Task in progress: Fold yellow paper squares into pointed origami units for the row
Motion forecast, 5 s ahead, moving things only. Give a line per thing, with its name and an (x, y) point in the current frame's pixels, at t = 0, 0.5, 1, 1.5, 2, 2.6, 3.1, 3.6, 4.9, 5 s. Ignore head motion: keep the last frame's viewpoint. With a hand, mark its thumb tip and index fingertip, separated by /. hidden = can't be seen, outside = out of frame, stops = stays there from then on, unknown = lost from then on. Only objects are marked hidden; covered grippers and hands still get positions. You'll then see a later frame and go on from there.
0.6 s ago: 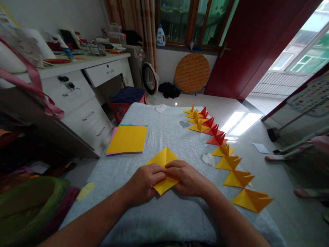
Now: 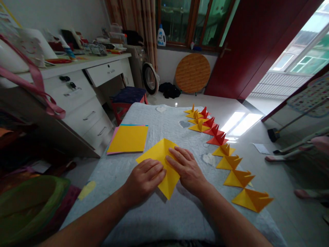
left hand: (162, 176)/(167, 173) (159, 172)/(162, 176) (162, 171)/(161, 176) (157, 166)/(160, 155) (157, 166)/(162, 161) (155, 166)/(162, 158) (154, 164)/(161, 157) (154, 164)/(161, 157) (158, 163)/(161, 159) (157, 162)/(161, 159)
right hand: (174, 167)/(165, 160) (173, 175)/(171, 177) (173, 173)/(177, 177) (176, 166)/(172, 160) (175, 164)/(172, 166) (177, 165)/(169, 165) (177, 164)/(170, 164) (177, 164)/(170, 164) (163, 174)/(159, 166) (163, 175)/(159, 166)

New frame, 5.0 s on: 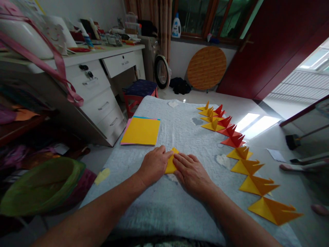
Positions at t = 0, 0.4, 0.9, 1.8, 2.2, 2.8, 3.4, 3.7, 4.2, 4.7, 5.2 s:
left hand: (169, 158)/(172, 155) (172, 162)/(171, 159) (172, 163)/(175, 158) (171, 162)/(177, 154) (172, 162)/(176, 156) (172, 163)/(176, 158) (160, 184)/(167, 178) (149, 185)/(156, 180) (148, 183)/(153, 180) (147, 183)/(151, 181) (145, 183)/(149, 180)
right hand: (175, 171)/(170, 161) (175, 170)/(170, 158) (175, 171)/(171, 158) (175, 171)/(172, 160) (176, 171)/(172, 165) (176, 170)/(172, 168) (178, 167)/(176, 168) (168, 168)/(173, 165) (166, 169)/(166, 148) (187, 168)/(183, 150) (202, 168)/(197, 152)

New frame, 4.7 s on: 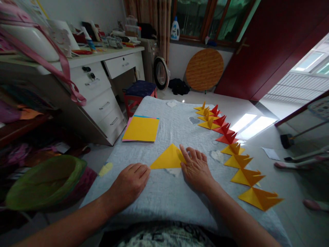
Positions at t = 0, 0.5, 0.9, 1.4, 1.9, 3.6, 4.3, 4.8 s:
yellow paper square: (172, 158) (173, 159) (173, 158) (173, 158) (176, 155) (181, 154) (181, 155) (178, 157)
left hand: (147, 175)/(150, 174) (145, 176)/(149, 173) (143, 175)/(147, 174) (166, 168)/(169, 143) (169, 157)/(169, 160) (165, 164)/(170, 165) (169, 159)/(168, 162) (166, 156)/(168, 148)
right hand: (184, 163)/(180, 147) (198, 162)/(193, 148) (204, 162)/(201, 146) (183, 157)/(182, 151) (187, 155)/(183, 156) (197, 170)/(191, 170) (193, 163)/(194, 164) (191, 155)/(190, 154)

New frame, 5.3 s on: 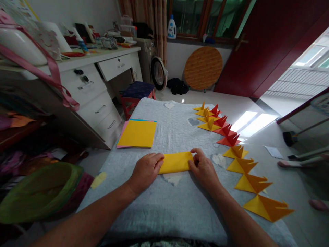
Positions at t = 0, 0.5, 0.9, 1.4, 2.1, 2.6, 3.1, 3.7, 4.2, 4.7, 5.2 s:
left hand: (162, 161)/(165, 159) (161, 162)/(163, 162) (160, 164)/(163, 163) (164, 168)/(168, 165) (162, 170)/(166, 174) (163, 167)/(165, 172) (164, 164)/(167, 165) (162, 167)/(165, 166) (162, 167)/(165, 162) stops
right hand: (191, 161)/(190, 154) (190, 160)/(189, 158) (190, 160)/(188, 162) (192, 163)/(189, 162) (200, 164)/(199, 165) (196, 170)/(193, 167) (193, 160)/(194, 152) (193, 164)/(192, 166) stops

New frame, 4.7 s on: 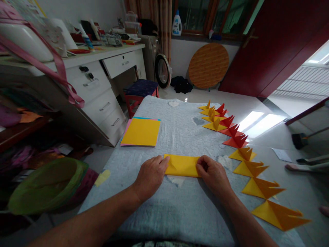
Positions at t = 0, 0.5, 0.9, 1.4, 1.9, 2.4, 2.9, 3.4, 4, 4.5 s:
left hand: (166, 165)/(168, 160) (164, 165)/(168, 159) (164, 165)/(168, 160) (164, 166)/(168, 161) (164, 167)/(168, 162) (165, 165)/(168, 161) (165, 164)/(168, 160) (165, 164)/(167, 161) (171, 171)/(175, 168) (174, 177)/(176, 170)
right hand: (199, 165)/(198, 167) (199, 165)/(198, 167) (199, 165)/(198, 167) (199, 165)/(198, 167) (199, 165)/(198, 167) (199, 165)/(198, 167) (199, 165)/(198, 166) (199, 164)/(198, 167) (199, 164)/(200, 164) (200, 165)/(200, 159)

